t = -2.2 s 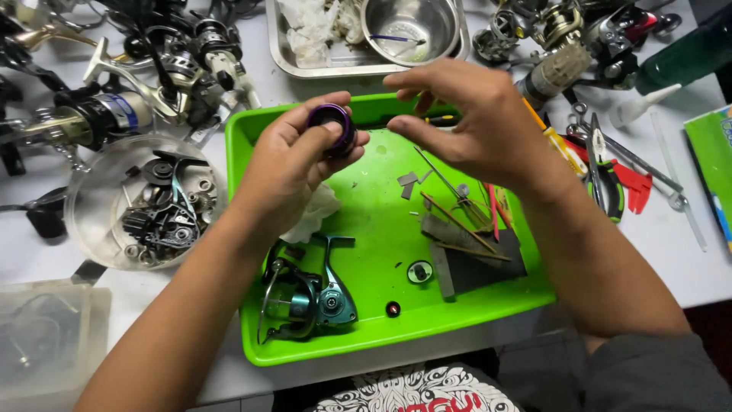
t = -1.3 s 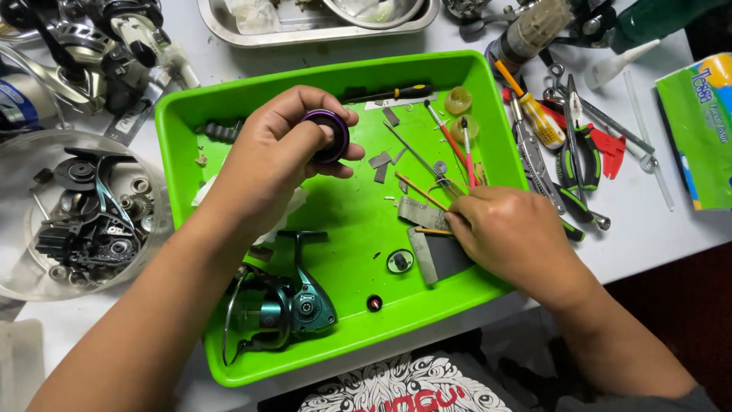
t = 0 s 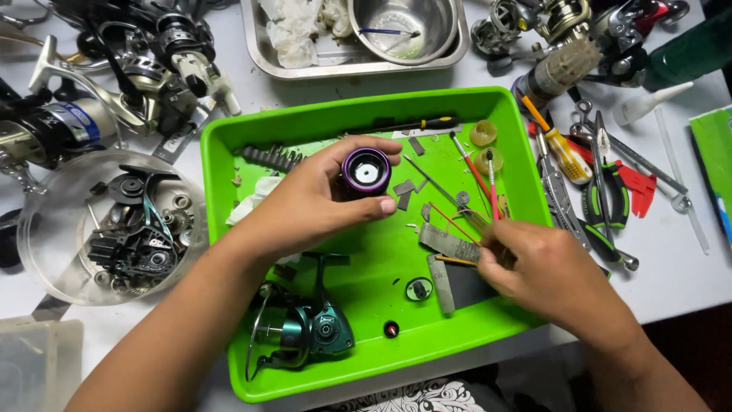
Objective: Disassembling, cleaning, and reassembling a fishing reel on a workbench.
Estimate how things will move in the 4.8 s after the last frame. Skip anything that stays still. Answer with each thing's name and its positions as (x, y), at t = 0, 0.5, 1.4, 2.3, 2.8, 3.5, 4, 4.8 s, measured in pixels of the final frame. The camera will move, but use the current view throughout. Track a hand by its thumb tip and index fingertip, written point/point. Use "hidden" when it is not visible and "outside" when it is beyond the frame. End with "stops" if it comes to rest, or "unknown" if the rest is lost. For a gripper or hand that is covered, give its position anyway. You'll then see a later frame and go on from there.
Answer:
purple reel spool: (365, 174) (378, 187) (380, 197) (375, 190) (368, 201) stops
long wooden skewer: (469, 236) (590, 128) (465, 210) (458, 207) (452, 218) stops
left hand: (394, 207)/(398, 151) (398, 216)/(412, 172) (401, 226)/(408, 189) (399, 221)/(405, 184) (375, 161)/(394, 189) stops
right hand: (487, 254)/(489, 254) (478, 165)/(504, 144) (399, 212)/(415, 207) (396, 205)/(407, 206) (393, 204)/(395, 205) stops

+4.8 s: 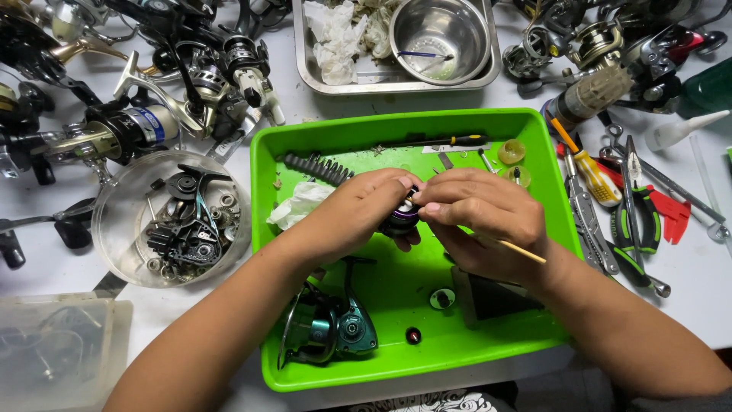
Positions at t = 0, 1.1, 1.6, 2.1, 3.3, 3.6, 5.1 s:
purple reel spool: (401, 214) (400, 218) (399, 220) (400, 219) (382, 185) (385, 186) (396, 201)
long wooden skewer: (485, 235) (492, 228) (491, 240) (495, 211) (499, 263) stops
screwdriver with clear amber handle: hidden hidden hidden hidden (492, 186) (568, 184) (496, 231)
left hand: (411, 180)/(427, 206) (411, 182)/(428, 206) (410, 189)/(431, 209) (411, 184)/(431, 204) (379, 162)/(408, 168) (384, 163)/(411, 176) (396, 169)/(425, 188)
right hand: (424, 215)/(430, 217) (429, 216)/(433, 216) (423, 214)/(417, 224) (429, 209)/(425, 213) (485, 195)/(474, 160) (593, 152)/(656, 73) (430, 216)/(426, 206)

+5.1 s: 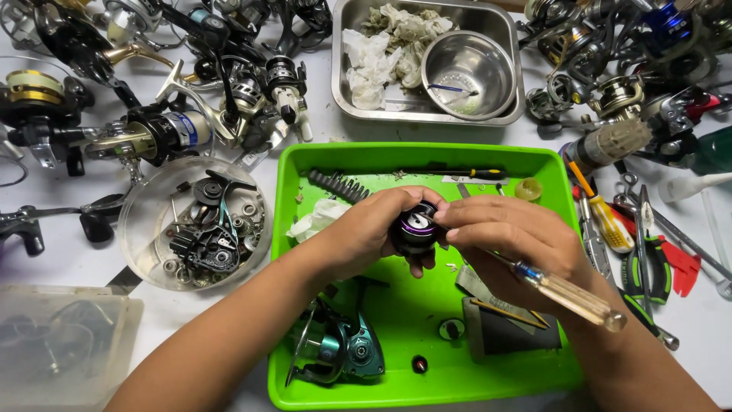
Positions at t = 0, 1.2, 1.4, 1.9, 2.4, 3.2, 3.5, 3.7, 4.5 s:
purple reel spool: (416, 228) (416, 249) (417, 251) (416, 246) (419, 240) (441, 212) (429, 209) stops
screwdriver with clear amber handle: (520, 270) (525, 302) (527, 303) (514, 301) (524, 281) (593, 208) (582, 225) (576, 228) (547, 264)
left hand: (419, 197)/(445, 217) (433, 219)/(445, 241) (435, 222)/(444, 243) (432, 211)/(443, 231) (430, 210)/(446, 227) (454, 238)/(465, 185) (459, 241)/(459, 197) (462, 232)/(449, 199) (462, 236)/(452, 194)
right hand: (455, 249)/(452, 238) (452, 249)/(449, 266) (456, 255)/(457, 269) (451, 247)/(455, 265) (453, 245)/(451, 258) (508, 202)/(516, 196) (491, 220)/(498, 212) (486, 221)/(496, 214) (469, 233)/(483, 239)

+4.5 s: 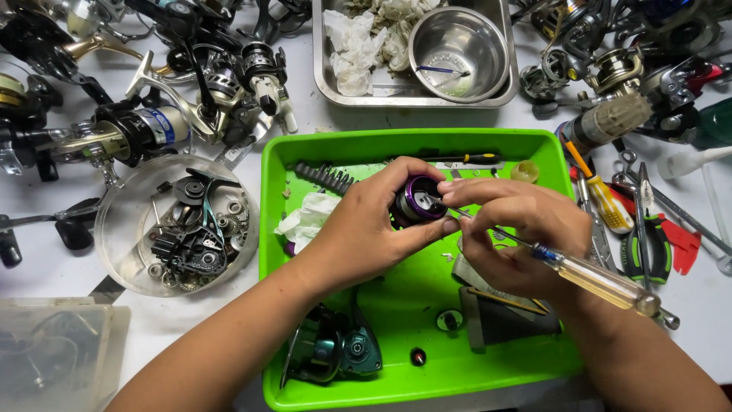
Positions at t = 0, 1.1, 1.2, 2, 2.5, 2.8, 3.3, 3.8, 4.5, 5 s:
purple reel spool: (420, 200) (418, 208) (417, 208) (425, 204) (428, 204) (435, 207) (429, 208) (427, 209) (424, 212) (424, 218)
screwdriver with clear amber handle: (542, 253) (499, 295) (500, 295) (582, 262) (577, 258) (584, 256) (555, 283) (544, 297) (540, 306) (537, 299)
left hand: (454, 226)/(442, 182) (443, 224)/(442, 195) (442, 223)/(441, 195) (449, 225)/(451, 176) (454, 232)/(448, 156) (461, 238)/(455, 177) (455, 237)/(442, 176) (457, 239)/(443, 179) (458, 244)/(443, 190) (459, 240)/(448, 204)
right hand: (460, 223)/(475, 229) (440, 250)/(451, 238) (440, 247)/(452, 238) (487, 222)/(513, 223) (482, 220)/(509, 221) (487, 218)/(513, 222) (470, 244)/(488, 244) (471, 260)/(484, 249) (465, 264)/(486, 253) (460, 261)/(472, 245)

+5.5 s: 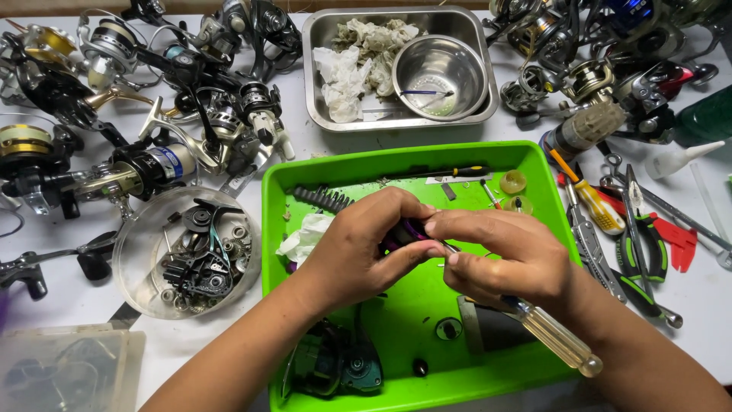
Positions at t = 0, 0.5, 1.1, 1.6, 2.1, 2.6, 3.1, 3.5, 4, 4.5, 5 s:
screwdriver with clear amber handle: (512, 302) (518, 304) (557, 268) (537, 264) (540, 265) (527, 288) (566, 251) (546, 250) (514, 287) (495, 314) (549, 258)
left hand: (440, 252)/(425, 221) (441, 252)/(433, 206) (439, 251)/(420, 198) (441, 255)/(422, 208) (442, 259)/(426, 212) (439, 256)/(421, 209) (442, 257)/(427, 201) (433, 244)/(431, 202) (434, 245)/(431, 196) (428, 244)/(427, 208) (433, 244)/(430, 193)
right hand: (444, 269)/(453, 256) (447, 273)/(460, 259) (474, 236)/(486, 242) (452, 246)/(470, 249) (455, 252)/(473, 252) (453, 269)/(458, 250) (471, 231)/(490, 236) (459, 240)/(475, 238) (445, 255)/(458, 253) (435, 266)/(440, 255) (463, 234)/(482, 234)

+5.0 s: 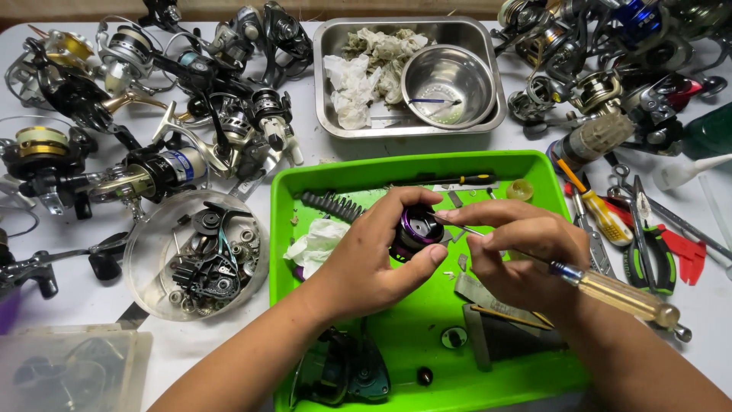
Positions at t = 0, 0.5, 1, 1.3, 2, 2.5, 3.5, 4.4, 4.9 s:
purple reel spool: (417, 231) (428, 231) (419, 232) (413, 220) (395, 190) (425, 189) (433, 193) (424, 233) (420, 305)
screwdriver with clear amber handle: (556, 268) (639, 194) (548, 195) (487, 262) (476, 298) stops
left hand: (440, 251)/(437, 201) (446, 262)/(447, 209) (439, 260)/(416, 238) (428, 245)/(412, 222) (390, 203)/(379, 190) (400, 208)/(410, 195) (344, 254)/(377, 207) (271, 275)/(285, 251) (328, 230)/(340, 210)
right hand: (470, 242)/(489, 243) (543, 199)/(566, 181) (537, 236)/(511, 208) (498, 296)/(488, 263) (385, 222)/(396, 170) (421, 216)/(423, 168) (424, 228)/(427, 148) (417, 265)/(410, 216) (421, 329)/(403, 294)

